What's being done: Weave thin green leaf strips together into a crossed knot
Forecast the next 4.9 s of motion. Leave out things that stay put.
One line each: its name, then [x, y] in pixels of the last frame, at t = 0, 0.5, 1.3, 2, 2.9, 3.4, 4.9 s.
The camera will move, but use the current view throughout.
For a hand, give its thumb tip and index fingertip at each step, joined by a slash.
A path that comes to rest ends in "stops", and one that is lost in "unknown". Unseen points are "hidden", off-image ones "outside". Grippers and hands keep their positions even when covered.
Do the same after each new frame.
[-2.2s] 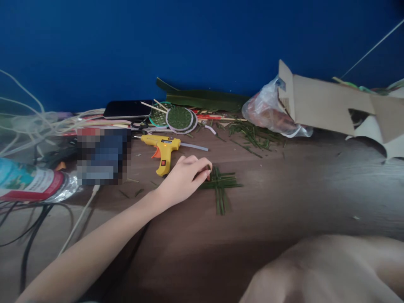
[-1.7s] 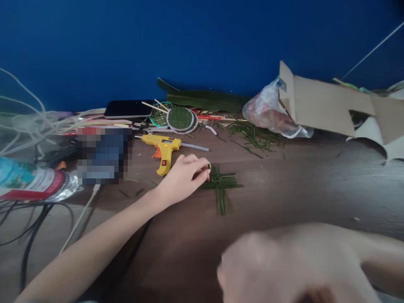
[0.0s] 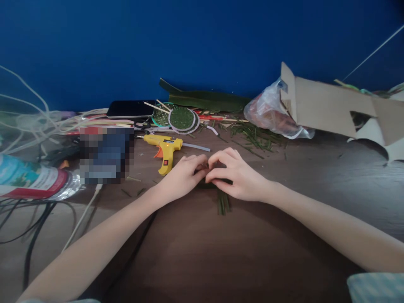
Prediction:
woven green leaf strips: [220, 190] [221, 194] [223, 202] [222, 203] [218, 184] [220, 186] [222, 189]
left hand: [206, 170]/[206, 174] [206, 168]/[206, 173] [205, 169]/[203, 174] [204, 169]/[204, 174] [207, 174]/[207, 179] [208, 180]/[209, 181] [201, 187]/[201, 188]
right hand: [214, 179]/[209, 184] [207, 182]/[203, 183] [206, 181]/[199, 187] [207, 181]/[202, 185] [224, 177]/[224, 179] [218, 180]/[217, 174] [216, 181]/[210, 186]

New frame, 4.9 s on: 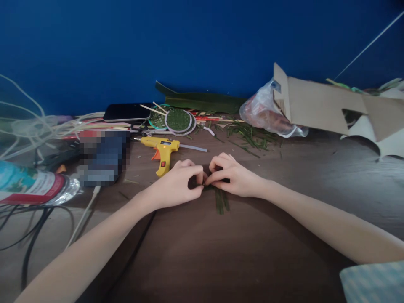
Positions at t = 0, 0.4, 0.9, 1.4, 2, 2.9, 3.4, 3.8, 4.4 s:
woven green leaf strips: [218, 189] [217, 189] [217, 189] [218, 189] [218, 190] [218, 185] [219, 185] [219, 185] [221, 205]
left hand: [198, 188]/[198, 188] [201, 182]/[200, 184] [202, 184]/[200, 186] [202, 184]/[200, 186] [202, 184]/[201, 186] [200, 184]/[203, 187] [200, 184]/[202, 185] [202, 183]/[203, 185] [204, 178]/[199, 185]
right hand: [213, 181]/[207, 187] [213, 181]/[211, 177] [214, 181]/[213, 178] [214, 180]/[213, 177] [216, 182]/[212, 179] [214, 186]/[212, 180] [217, 184]/[212, 180] [217, 183]/[213, 179] [204, 189]/[200, 191]

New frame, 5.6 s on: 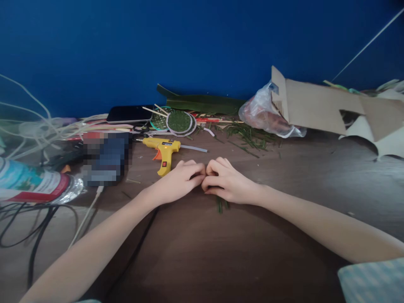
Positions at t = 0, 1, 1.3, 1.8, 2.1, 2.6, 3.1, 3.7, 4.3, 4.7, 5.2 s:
woven green leaf strips: [221, 202] [219, 189] [219, 189] [218, 183] [218, 182] [216, 182] [216, 182] [215, 179] stops
left hand: [205, 177]/[200, 184] [204, 192]/[202, 187] [207, 191]/[204, 186] [207, 188]/[208, 186] [201, 184]/[208, 184] [202, 184]/[208, 184] [200, 182]/[208, 183] [205, 183]/[208, 177] [206, 182]/[208, 176] [208, 182]/[211, 172] [210, 183]/[214, 170]
right hand: [205, 189]/[206, 191] [211, 184]/[209, 188] [212, 185]/[208, 188] [229, 194]/[229, 180] [228, 189]/[230, 177] [223, 184]/[228, 178] [223, 182]/[228, 177] [224, 183]/[227, 174] [224, 182]/[227, 174] [221, 181]/[226, 174] [220, 181]/[224, 174]

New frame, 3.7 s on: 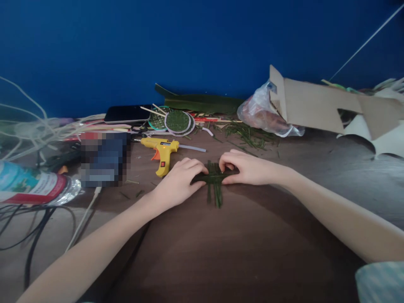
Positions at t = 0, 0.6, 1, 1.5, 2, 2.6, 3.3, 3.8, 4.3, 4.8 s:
left hand: [204, 183]/[206, 176] [204, 181]/[207, 176] [206, 182]/[210, 172] [208, 183]/[212, 170] [207, 178]/[209, 172] [211, 182]/[212, 172] [210, 181]/[213, 173] [212, 183]/[213, 173] [212, 184]/[212, 182] [208, 185]/[211, 183]
right hand: [223, 183]/[226, 173] [222, 181]/[226, 173] [219, 180]/[224, 173] [218, 181]/[223, 173] [221, 175]/[223, 173] [224, 177]/[220, 180] [223, 180]/[216, 181] [223, 179]/[217, 180] [226, 181]/[219, 182] [226, 181]/[220, 183]

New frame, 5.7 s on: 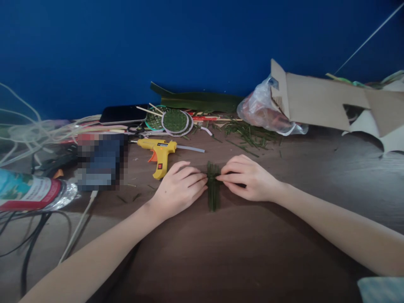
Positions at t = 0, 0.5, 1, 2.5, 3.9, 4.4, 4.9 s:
right hand: [226, 182]/[218, 181] [226, 182]/[219, 184] [226, 182]/[219, 183] [227, 184]/[222, 186] [216, 182]/[217, 186] stops

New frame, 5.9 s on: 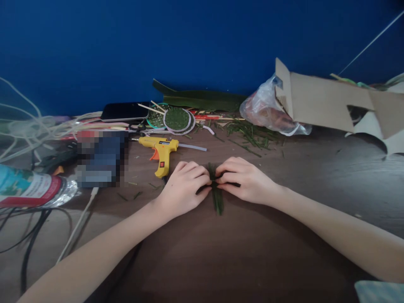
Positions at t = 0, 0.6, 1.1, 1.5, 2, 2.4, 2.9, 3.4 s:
left hand: [210, 185]/[208, 187] [210, 186]/[208, 186] [207, 185]/[206, 179] [207, 186]/[208, 182] [207, 184]/[208, 178] [206, 185]/[207, 179] [207, 185]/[210, 178] [211, 186]/[216, 180]
right hand: [219, 184]/[220, 187] [224, 178]/[222, 181] [221, 182]/[220, 179] [221, 183]/[218, 180] [221, 182]/[215, 177] [221, 182]/[215, 179] [225, 178]/[224, 177] [219, 190]/[221, 181]

